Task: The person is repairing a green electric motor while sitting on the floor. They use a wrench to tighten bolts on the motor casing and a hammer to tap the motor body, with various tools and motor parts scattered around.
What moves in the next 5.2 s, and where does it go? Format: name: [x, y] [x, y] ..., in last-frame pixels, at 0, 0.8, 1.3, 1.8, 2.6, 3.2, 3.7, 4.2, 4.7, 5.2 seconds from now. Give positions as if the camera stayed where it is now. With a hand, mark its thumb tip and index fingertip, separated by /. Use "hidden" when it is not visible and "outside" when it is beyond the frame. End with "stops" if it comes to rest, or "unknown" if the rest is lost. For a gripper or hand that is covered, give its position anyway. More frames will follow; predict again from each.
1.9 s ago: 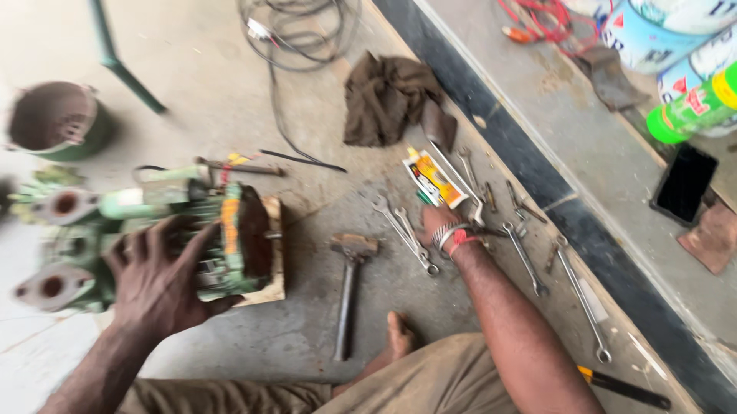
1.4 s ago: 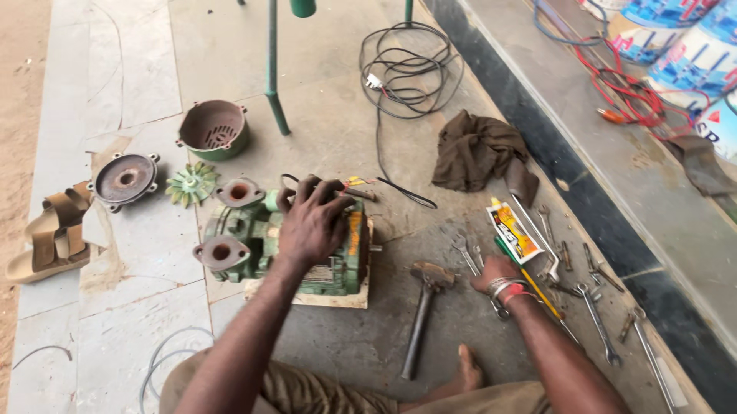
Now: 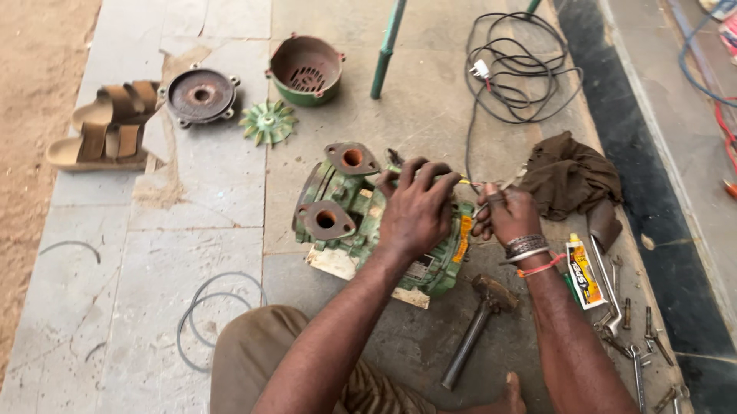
small steel combination wrench: [497, 193] [504, 184] [491, 190] [493, 215] [492, 186] [494, 193] [539, 211] [483, 190] [544, 240] [519, 283]
right hand: [487, 182]/[479, 200] [521, 147]/[505, 159] [512, 141]/[498, 168] [520, 190]/[500, 218] [507, 137]/[498, 158] [518, 149]/[505, 169] [571, 192]/[545, 210] [489, 146]/[480, 164] [560, 221]/[533, 243] [526, 244]/[507, 264]

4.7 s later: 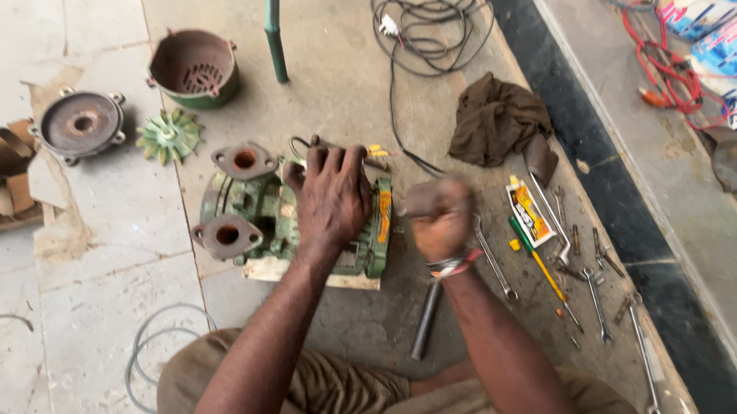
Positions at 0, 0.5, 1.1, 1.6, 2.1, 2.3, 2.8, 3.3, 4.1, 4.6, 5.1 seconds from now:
small steel combination wrench: [428, 207] [413, 247] [398, 274] [432, 259] [412, 251] [409, 264] [399, 294] [413, 242] [390, 296] [392, 294] [387, 302]
right hand: [462, 177]/[445, 205] [437, 207]/[425, 232] [399, 270]/[406, 288] [474, 221]/[460, 247] [439, 212]/[431, 241] [436, 256]/[433, 274] [411, 328]/[422, 336] [444, 196]/[434, 225] [358, 330]/[374, 328] [361, 328]/[378, 328] [372, 331]/[374, 317]

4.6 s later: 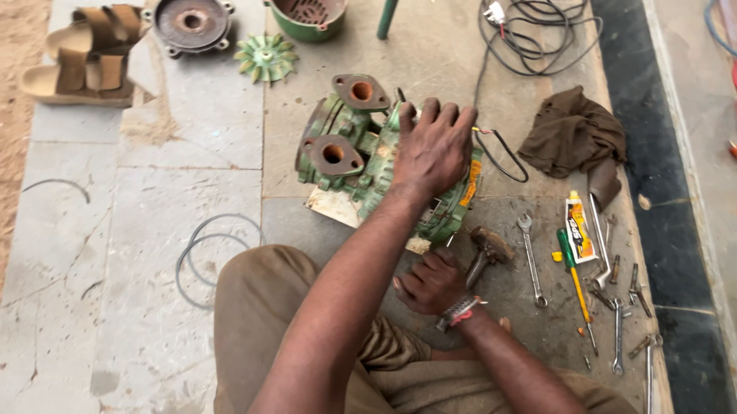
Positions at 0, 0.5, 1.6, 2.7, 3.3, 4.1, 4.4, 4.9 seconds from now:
small steel combination wrench: [436, 260] [423, 269] [415, 271] [415, 271] [415, 271] [415, 268] [416, 269] [440, 255]
metal-handled hammer: [480, 265] [480, 265] [551, 111] [528, 127] [527, 282] [517, 282] stops
left hand: [463, 131]/[468, 112] [467, 143]/[471, 125] [439, 238]/[448, 201] [442, 239]/[451, 203] [427, 241]/[437, 192] [415, 235]/[432, 196] [408, 236]/[430, 195] [415, 238]/[429, 197]
right hand: [401, 281]/[417, 286] [403, 290]/[408, 278] [500, 124]/[476, 98] [502, 143]/[456, 127] [504, 280]/[526, 246] [399, 278]/[431, 256] [412, 280]/[428, 260] [434, 259]/[434, 257]

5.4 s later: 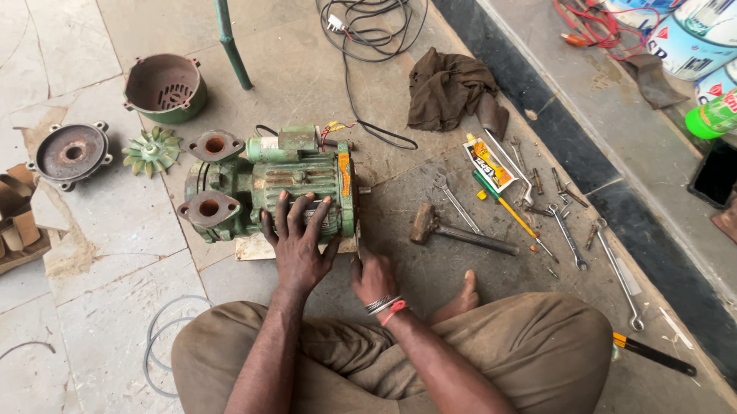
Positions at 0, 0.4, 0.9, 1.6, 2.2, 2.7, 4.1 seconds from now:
small steel combination wrench: [359, 247] [365, 245] [362, 247] [360, 251] [360, 256] [360, 248] [371, 237]
right hand: [354, 258]/[356, 256] [367, 248]/[361, 245] [362, 258]/[368, 254] [358, 263]/[361, 248] [355, 262]/[363, 244] [357, 252]/[358, 239] [373, 245]/[377, 244]

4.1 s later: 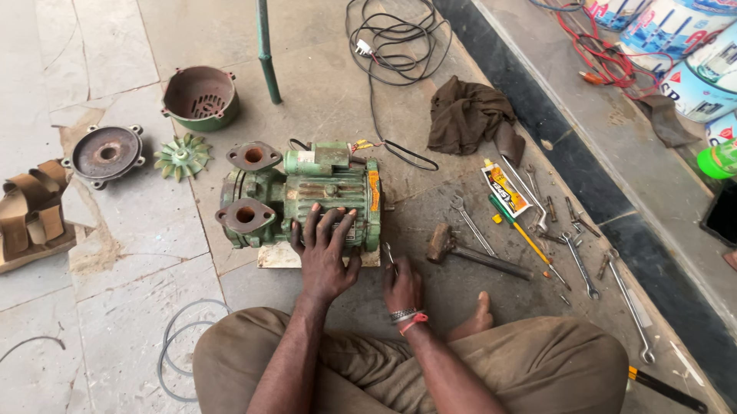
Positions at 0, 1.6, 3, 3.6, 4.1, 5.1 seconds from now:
small steel combination wrench: [389, 255] hidden [388, 238] [388, 245] stops
left hand: [353, 257]/[352, 212] [361, 208]/[358, 173] [354, 243]/[352, 201] [328, 230]/[346, 197] [331, 226]/[349, 199] [329, 232]/[344, 201]

